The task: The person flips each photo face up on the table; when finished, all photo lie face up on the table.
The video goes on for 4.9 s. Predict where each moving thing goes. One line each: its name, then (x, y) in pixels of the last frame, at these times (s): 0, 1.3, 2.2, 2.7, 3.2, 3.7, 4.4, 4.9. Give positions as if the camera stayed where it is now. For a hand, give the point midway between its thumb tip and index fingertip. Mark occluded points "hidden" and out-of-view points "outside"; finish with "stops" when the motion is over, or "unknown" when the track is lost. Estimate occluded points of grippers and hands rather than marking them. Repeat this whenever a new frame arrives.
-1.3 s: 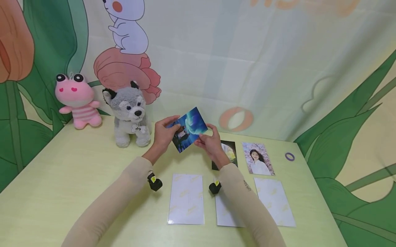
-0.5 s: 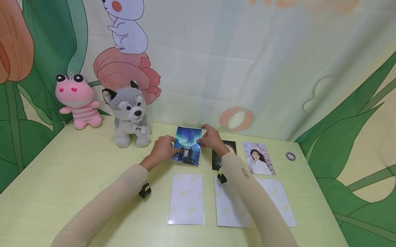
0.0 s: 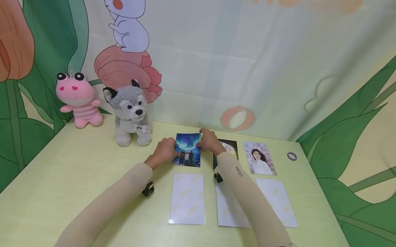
jungle palm photo: (187, 198) (187, 198) (187, 198) (187, 198) (188, 198) (189, 192) (192, 167) (193, 158)
left hand: (178, 150) (186, 175) (182, 204) (182, 203) (182, 203) (187, 194) (201, 181) (198, 164)
right hand: (198, 137) (199, 148) (196, 176) (195, 167) (196, 172) (198, 164) (204, 145) (204, 139)

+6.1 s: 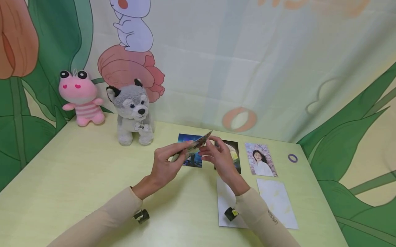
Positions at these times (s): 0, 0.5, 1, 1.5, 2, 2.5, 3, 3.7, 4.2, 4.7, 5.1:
jungle palm photo: (192, 146) (187, 146) (187, 146) (189, 148) (187, 158) (184, 181) (183, 193) stops
left hand: (190, 145) (184, 136) (183, 136) (181, 141) (179, 153) (178, 180) (178, 191) (179, 191) (194, 183) (219, 199) (225, 204)
right hand: (206, 138) (203, 142) (204, 142) (206, 140) (203, 145) (198, 162) (195, 171) (193, 172) (212, 162) (234, 174) (238, 177)

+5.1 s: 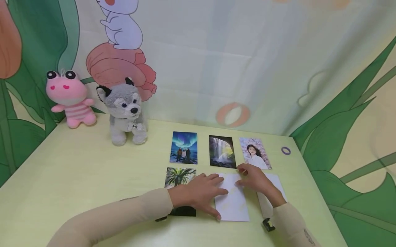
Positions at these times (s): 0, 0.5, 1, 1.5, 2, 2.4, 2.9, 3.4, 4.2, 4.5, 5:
potted monstera photo: (231, 197) (231, 197) (231, 196) (231, 196) (233, 190) (235, 181) (232, 171) (232, 170) (230, 167) (229, 168) (227, 163)
left hand: (222, 199) (220, 202) (220, 202) (219, 201) (223, 193) (233, 186) (238, 181) (235, 178) (229, 165) (227, 164) (223, 158)
right hand: (233, 172) (231, 172) (234, 164) (232, 168) (235, 163) (239, 154) (240, 149) (239, 149) (239, 145) (238, 145) (238, 150)

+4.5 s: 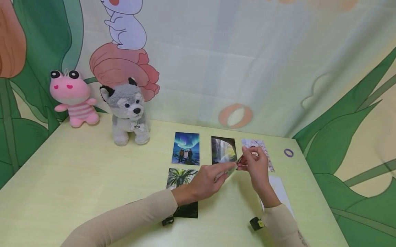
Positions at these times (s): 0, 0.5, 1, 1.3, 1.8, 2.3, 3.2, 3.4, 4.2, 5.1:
potted monstera photo: (231, 169) (229, 164) (228, 156) (227, 154) (228, 155) (232, 161) (234, 172) (233, 178) (227, 194) (226, 196)
left hand: (230, 166) (225, 160) (221, 149) (221, 147) (220, 147) (220, 154) (223, 168) (221, 175) (218, 198) (219, 203)
right hand: (241, 147) (240, 152) (240, 152) (237, 153) (240, 153) (243, 155) (245, 159) (245, 161) (236, 173) (232, 176)

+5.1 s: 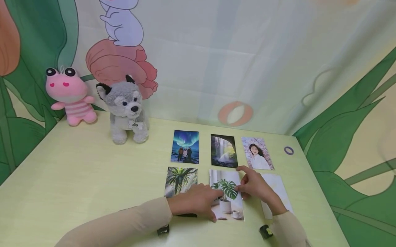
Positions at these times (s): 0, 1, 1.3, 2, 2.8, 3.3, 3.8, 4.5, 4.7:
left hand: (218, 202) (218, 200) (222, 197) (253, 188) (266, 200) (265, 199) (265, 200) (266, 199) (271, 195)
right hand: (232, 174) (231, 175) (239, 165) (274, 167) (271, 172) (270, 172) (273, 169) (273, 171) (276, 167)

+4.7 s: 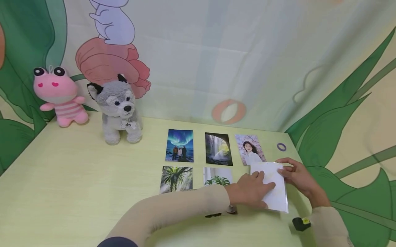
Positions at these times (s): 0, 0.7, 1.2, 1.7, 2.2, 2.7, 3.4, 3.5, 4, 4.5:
red parrot photo: (270, 187) (264, 173) (263, 167) (263, 162) (263, 158) (263, 157) (259, 148) (259, 147) (257, 146) (255, 149)
left hand: (265, 191) (270, 187) (269, 182) (264, 170) (260, 161) (256, 157) (250, 146) (250, 145) (249, 141) (246, 140)
right hand: (269, 164) (270, 155) (271, 151) (268, 148) (269, 145) (269, 144) (263, 147) (261, 148) stops

